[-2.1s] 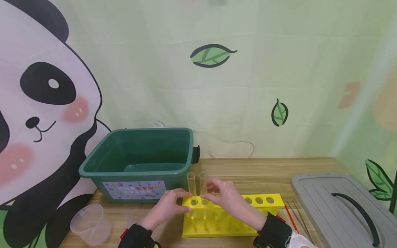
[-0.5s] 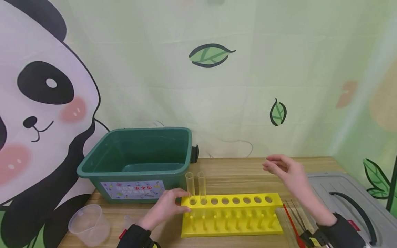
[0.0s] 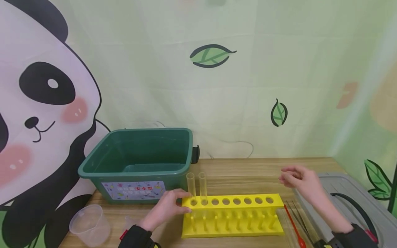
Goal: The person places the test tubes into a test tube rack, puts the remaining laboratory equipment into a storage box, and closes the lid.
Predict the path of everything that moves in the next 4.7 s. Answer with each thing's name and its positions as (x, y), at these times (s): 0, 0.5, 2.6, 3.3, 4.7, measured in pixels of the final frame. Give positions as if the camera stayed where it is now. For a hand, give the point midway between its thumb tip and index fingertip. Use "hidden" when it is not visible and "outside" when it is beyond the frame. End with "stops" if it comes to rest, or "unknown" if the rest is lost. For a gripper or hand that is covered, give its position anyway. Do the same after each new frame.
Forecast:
clear glass test tube: (290, 227) (290, 227) (290, 227) (296, 213) (271, 177)
right hand: (273, 167) (282, 191) (276, 204) (283, 194) (265, 161)

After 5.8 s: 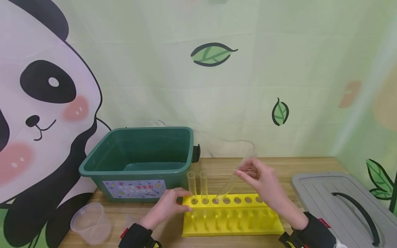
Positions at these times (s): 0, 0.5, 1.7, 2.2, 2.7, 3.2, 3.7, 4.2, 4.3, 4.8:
clear glass test tube: (234, 176) (228, 180) (216, 193) (216, 195) stops
right hand: (233, 168) (225, 172) (211, 185) (212, 187) (212, 187) (220, 177) (260, 160) (279, 171) (281, 173) (289, 184)

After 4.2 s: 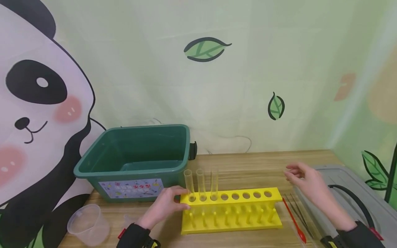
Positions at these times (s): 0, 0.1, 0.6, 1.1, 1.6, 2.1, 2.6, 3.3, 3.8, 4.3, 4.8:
clear glass test tube: (310, 217) (310, 217) (310, 217) (310, 217) (310, 217) (310, 217) (310, 217) (309, 217) (308, 213) (307, 194) (293, 170)
right hand: (276, 166) (278, 167) (287, 178) (294, 192) (293, 199) unknown

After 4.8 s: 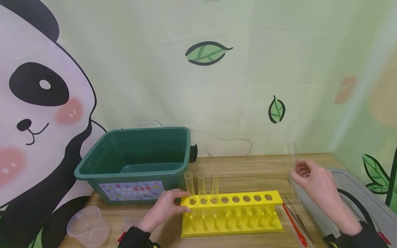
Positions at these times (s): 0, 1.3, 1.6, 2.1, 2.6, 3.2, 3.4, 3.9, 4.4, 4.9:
clear glass test tube: (293, 174) (236, 173) (233, 174) (230, 177) (228, 181) (226, 189) (226, 189) (225, 192) stops
right hand: (283, 165) (231, 168) (228, 169) (225, 173) (223, 177) (222, 182) (221, 183) (221, 185) stops

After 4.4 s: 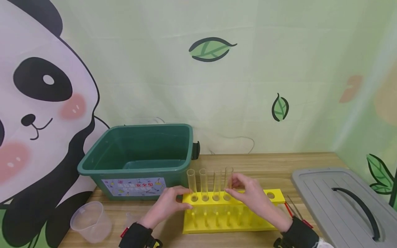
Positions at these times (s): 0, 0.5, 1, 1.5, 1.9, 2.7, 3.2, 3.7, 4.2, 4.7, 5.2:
yellow test tube rack: (233, 211) (233, 211) (233, 211) (233, 210) (229, 204) (231, 199) (235, 191) (239, 183) (245, 175) (252, 168) (258, 164)
clear glass test tube: (216, 193) (216, 193) (216, 193) (217, 192) (216, 189) (218, 185) (225, 178) (230, 171) (237, 162) (243, 157) (249, 152)
clear glass test tube: (228, 192) (228, 192) (228, 192) (227, 192) (226, 187) (227, 182) (234, 175) (239, 168) (245, 161) (252, 154) (258, 150)
clear plastic test tube: (205, 193) (205, 193) (205, 193) (205, 192) (204, 191) (207, 188) (215, 181) (221, 174) (228, 165) (235, 158) (241, 153)
clear plastic test tube: (194, 193) (194, 193) (194, 193) (194, 193) (193, 193) (197, 190) (206, 184) (212, 177) (219, 168) (227, 160) (233, 155)
left hand: (191, 194) (191, 194) (191, 193) (192, 193) (192, 194) (192, 192) (199, 190) (213, 192) (221, 179) (226, 174) (224, 163)
right hand: (223, 184) (223, 184) (246, 193) (245, 195) (242, 187) (242, 183) (246, 174) (250, 168) (255, 161) (262, 156) (267, 151)

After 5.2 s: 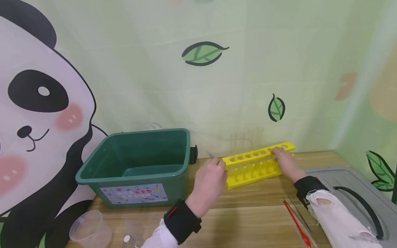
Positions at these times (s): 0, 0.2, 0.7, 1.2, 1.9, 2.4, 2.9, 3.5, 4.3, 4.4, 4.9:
yellow test tube rack: (257, 165) (260, 164) (268, 162) (276, 159) (284, 158) (290, 156) (296, 155) stops
green storage box: (137, 167) (137, 167) (137, 167) (137, 167) (137, 167) (137, 167) (137, 167) (139, 167) (170, 166) (172, 167) (173, 167)
clear glass test tube: (248, 154) (251, 152) (259, 149) (265, 147) (274, 144) (281, 144) (285, 142) stops
clear glass test tube: (256, 152) (259, 150) (267, 147) (274, 145) (282, 143) (289, 143) (293, 142) stops
clear plastic test tube: (240, 155) (243, 154) (251, 151) (257, 148) (266, 145) (272, 144) (277, 143) stops
clear plastic test tube: (232, 157) (235, 155) (243, 152) (249, 149) (258, 146) (264, 145) (269, 143) stops
left hand: (222, 166) (204, 160) (172, 173) (172, 173) (172, 173) (172, 173) (172, 173) (176, 173) (208, 173) (211, 175) (169, 158)
right hand: (265, 152) (266, 152) (273, 150) (280, 149) (289, 149) (294, 148) (298, 147) (292, 137) (216, 148) stops

